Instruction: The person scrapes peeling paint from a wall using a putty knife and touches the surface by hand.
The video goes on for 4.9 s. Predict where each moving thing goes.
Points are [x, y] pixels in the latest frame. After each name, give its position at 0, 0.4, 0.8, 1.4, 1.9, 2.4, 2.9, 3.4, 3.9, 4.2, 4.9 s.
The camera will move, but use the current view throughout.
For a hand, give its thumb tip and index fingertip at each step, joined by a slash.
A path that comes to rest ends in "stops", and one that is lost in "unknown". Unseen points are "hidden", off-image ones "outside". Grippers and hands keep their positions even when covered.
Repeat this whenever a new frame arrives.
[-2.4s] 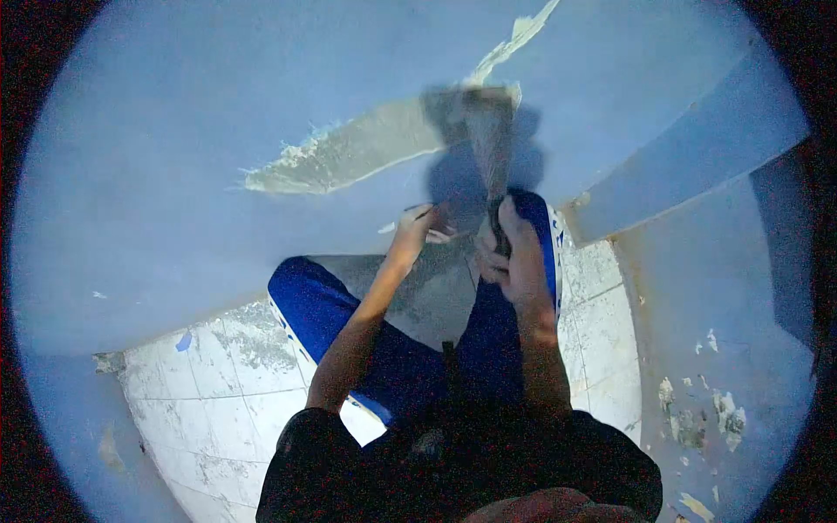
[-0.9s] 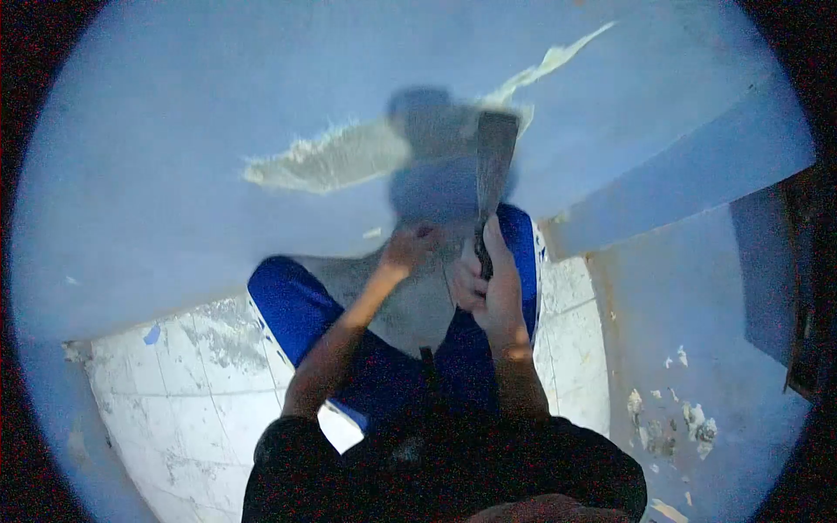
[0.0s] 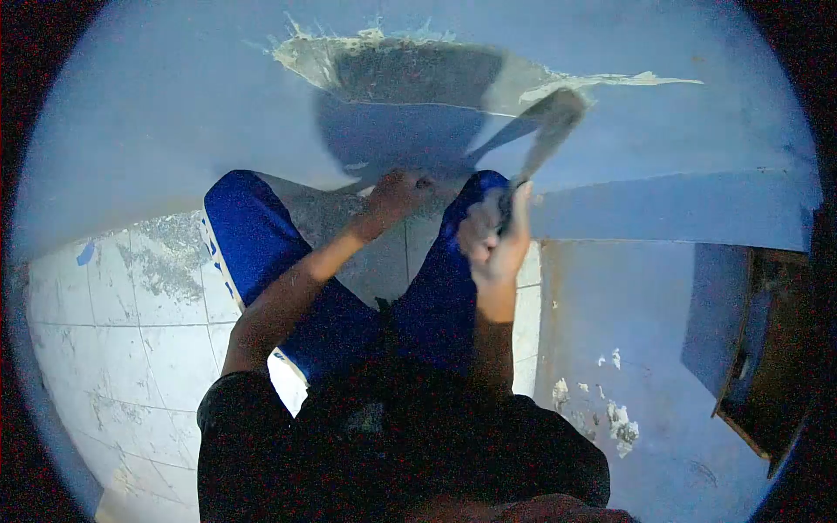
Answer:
metal putty knife with black handle: [538, 154] [545, 156] [573, 148] [556, 151] [525, 153] [504, 158] [525, 164] [542, 161] [533, 159] [529, 158] [529, 149]
left hand: [437, 192]/[431, 183] [428, 186]/[417, 187] [434, 195]/[424, 189] [422, 203]/[421, 192] [428, 190]/[426, 181] [438, 187]/[428, 176] [551, 193]/[542, 176] [568, 190]/[546, 158] [565, 181]/[534, 151] [562, 177]/[531, 147] [561, 169]/[532, 143]
right hand: [533, 185]/[501, 225] [540, 190]/[511, 235] [555, 184]/[522, 222] [555, 186]/[521, 224] [523, 182]/[495, 219] [507, 180]/[479, 220] [531, 204]/[502, 219] [536, 208]/[516, 219] [523, 200]/[511, 221] [523, 197]/[510, 215] [525, 185]/[518, 204]

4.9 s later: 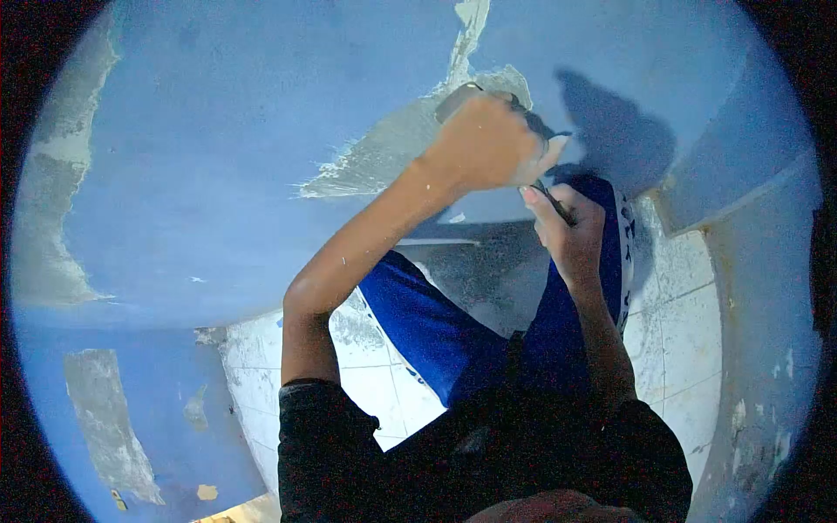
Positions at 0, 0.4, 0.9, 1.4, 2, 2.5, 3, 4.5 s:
metal putty knife with black handle: [510, 154] [504, 154] [508, 151] [592, 179] [545, 154] [521, 146] [529, 154] [527, 156]
left hand: [556, 151]/[512, 145] [550, 146]/[508, 141] [544, 160]/[530, 144] [513, 250]/[520, 236] [577, 185]/[577, 158] [549, 149]/[529, 141] stops
right hand: [529, 189]/[539, 211] [525, 190]/[536, 212] [537, 193]/[539, 205] [617, 212]/[621, 229] [569, 194]/[569, 203] [546, 183]/[550, 191] [544, 192]/[551, 191] [546, 194]/[550, 196]

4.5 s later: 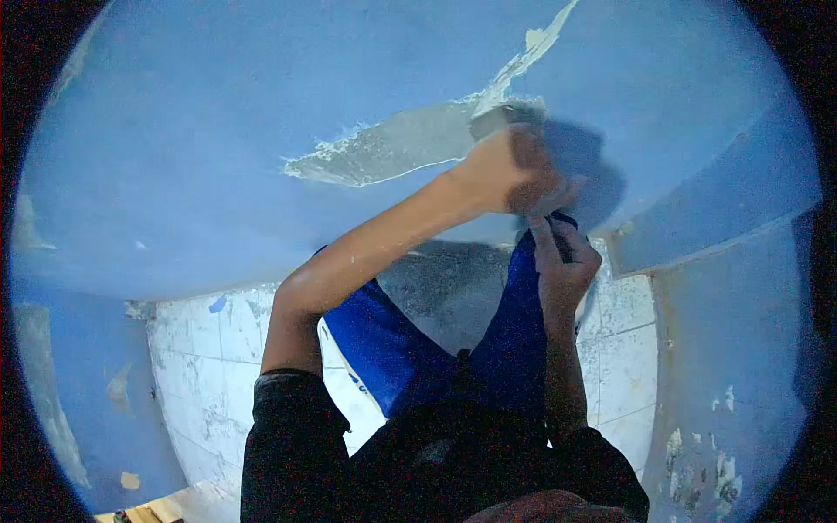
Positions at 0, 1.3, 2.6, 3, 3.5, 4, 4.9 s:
metal putty knife with black handle: [527, 180] [521, 161] [511, 161] [547, 180] [535, 186] [502, 169] [537, 175]
left hand: [557, 177]/[539, 171] [565, 166]/[548, 154] [563, 170]/[522, 157] [581, 183]/[553, 162] [567, 184]/[535, 174] [535, 176]/[520, 166] [567, 179]/[538, 162]
right hand: [536, 219]/[537, 222] [530, 200]/[530, 208] [523, 201]/[527, 208] [552, 216]/[554, 221] [540, 218]/[544, 221] [516, 209]/[516, 212] [543, 211]/[541, 219]

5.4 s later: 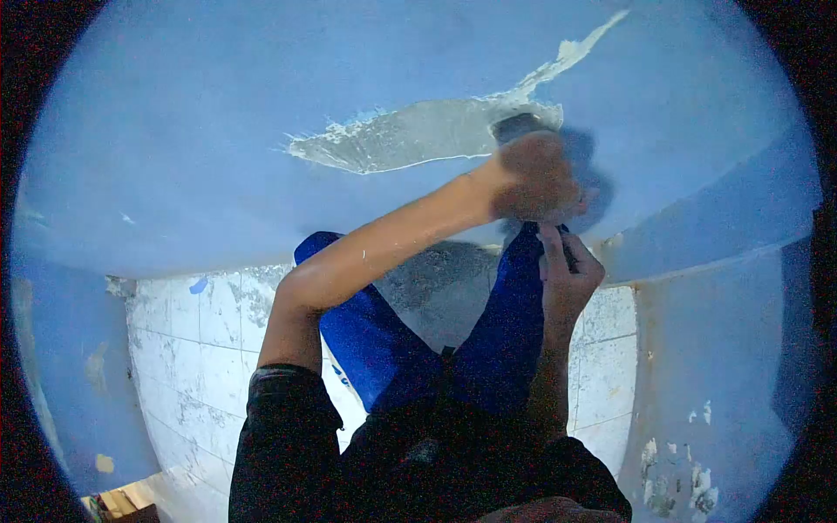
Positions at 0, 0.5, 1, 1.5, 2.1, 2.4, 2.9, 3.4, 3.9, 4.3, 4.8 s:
metal putty knife with black handle: [544, 190] [537, 186] [522, 182] [532, 189] [507, 173] [535, 182] [538, 184] [528, 190] [499, 183] [511, 186] [507, 179]
left hand: [572, 200]/[547, 185] [565, 201]/[548, 184] [545, 188]/[533, 177] [552, 206]/[539, 197] [538, 187]/[523, 171] [564, 183]/[544, 171] [559, 188]/[548, 179] [555, 194]/[535, 182] [529, 185]/[510, 175] [533, 186]/[521, 176] [530, 180]/[521, 171]
right hand: [544, 226]/[541, 233] [539, 224]/[536, 232] [527, 220]/[526, 225] [533, 233]/[525, 242] [514, 218]/[515, 218] [532, 221]/[528, 226] [538, 223]/[533, 228] [530, 227]/[526, 230] [505, 222]/[502, 227] [513, 226]/[508, 238] [519, 219]/[513, 233]

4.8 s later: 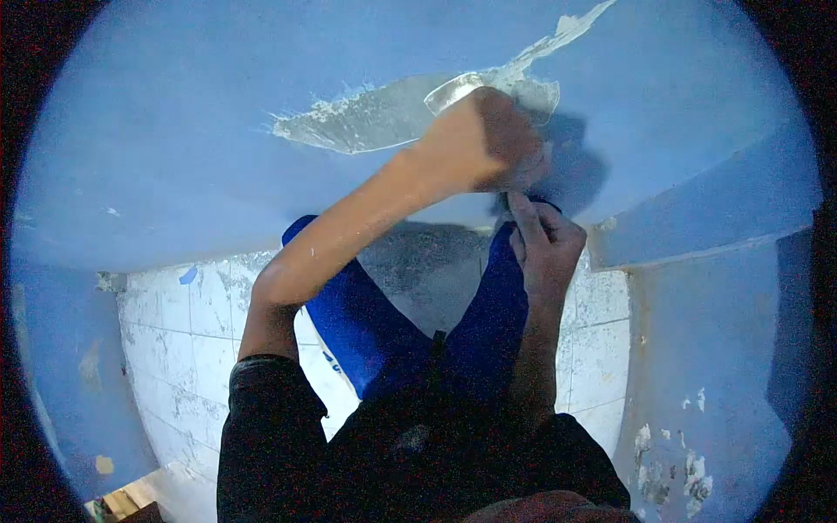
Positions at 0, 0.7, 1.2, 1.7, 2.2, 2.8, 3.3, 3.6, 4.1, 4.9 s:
metal putty knife with black handle: [500, 158] [497, 171] [493, 167] [493, 158] [493, 156] [487, 175] [496, 168] [498, 169] [500, 170] [601, 158]
left hand: [524, 159]/[514, 150] [527, 160]/[518, 147] [531, 167]/[515, 158] [518, 163]/[509, 153] [518, 162]/[509, 155] [523, 161]/[515, 153] [530, 161]/[515, 151] [529, 167]/[514, 155] [535, 168]/[516, 159] [423, 190]/[419, 189]
right hand: [513, 200]/[507, 214] [524, 203]/[511, 221] [517, 204]/[508, 226] [517, 199]/[507, 218] [518, 201]/[505, 221] [526, 198]/[509, 219] [527, 203]/[515, 220] [522, 200]/[514, 220] [520, 201]/[513, 215] [604, 226]/[611, 209]

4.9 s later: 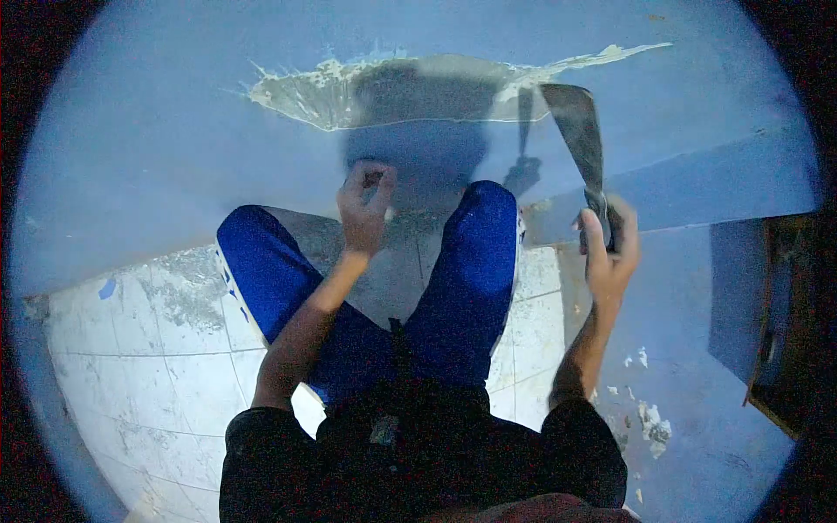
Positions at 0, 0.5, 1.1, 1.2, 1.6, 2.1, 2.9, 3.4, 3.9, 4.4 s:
metal putty knife with black handle: [586, 157] [592, 128] [566, 121] [543, 114] [585, 126] [582, 132] [570, 135] [542, 137] [536, 136] [509, 140]
left hand: [394, 174]/[388, 173] [397, 179]/[398, 182] [400, 182]/[402, 186] [399, 180]/[401, 185] [401, 186]/[401, 193] [407, 195]/[404, 198] [401, 190]/[402, 195] stops
right hand: [586, 216]/[591, 202] [600, 174]/[602, 162] [586, 166]/[591, 154] [578, 163]/[582, 152] [591, 170]/[597, 159] [595, 179]/[599, 169] [575, 179]/[578, 176] [534, 180]/[526, 186] [529, 179]/[525, 190] [525, 181]/[520, 185]

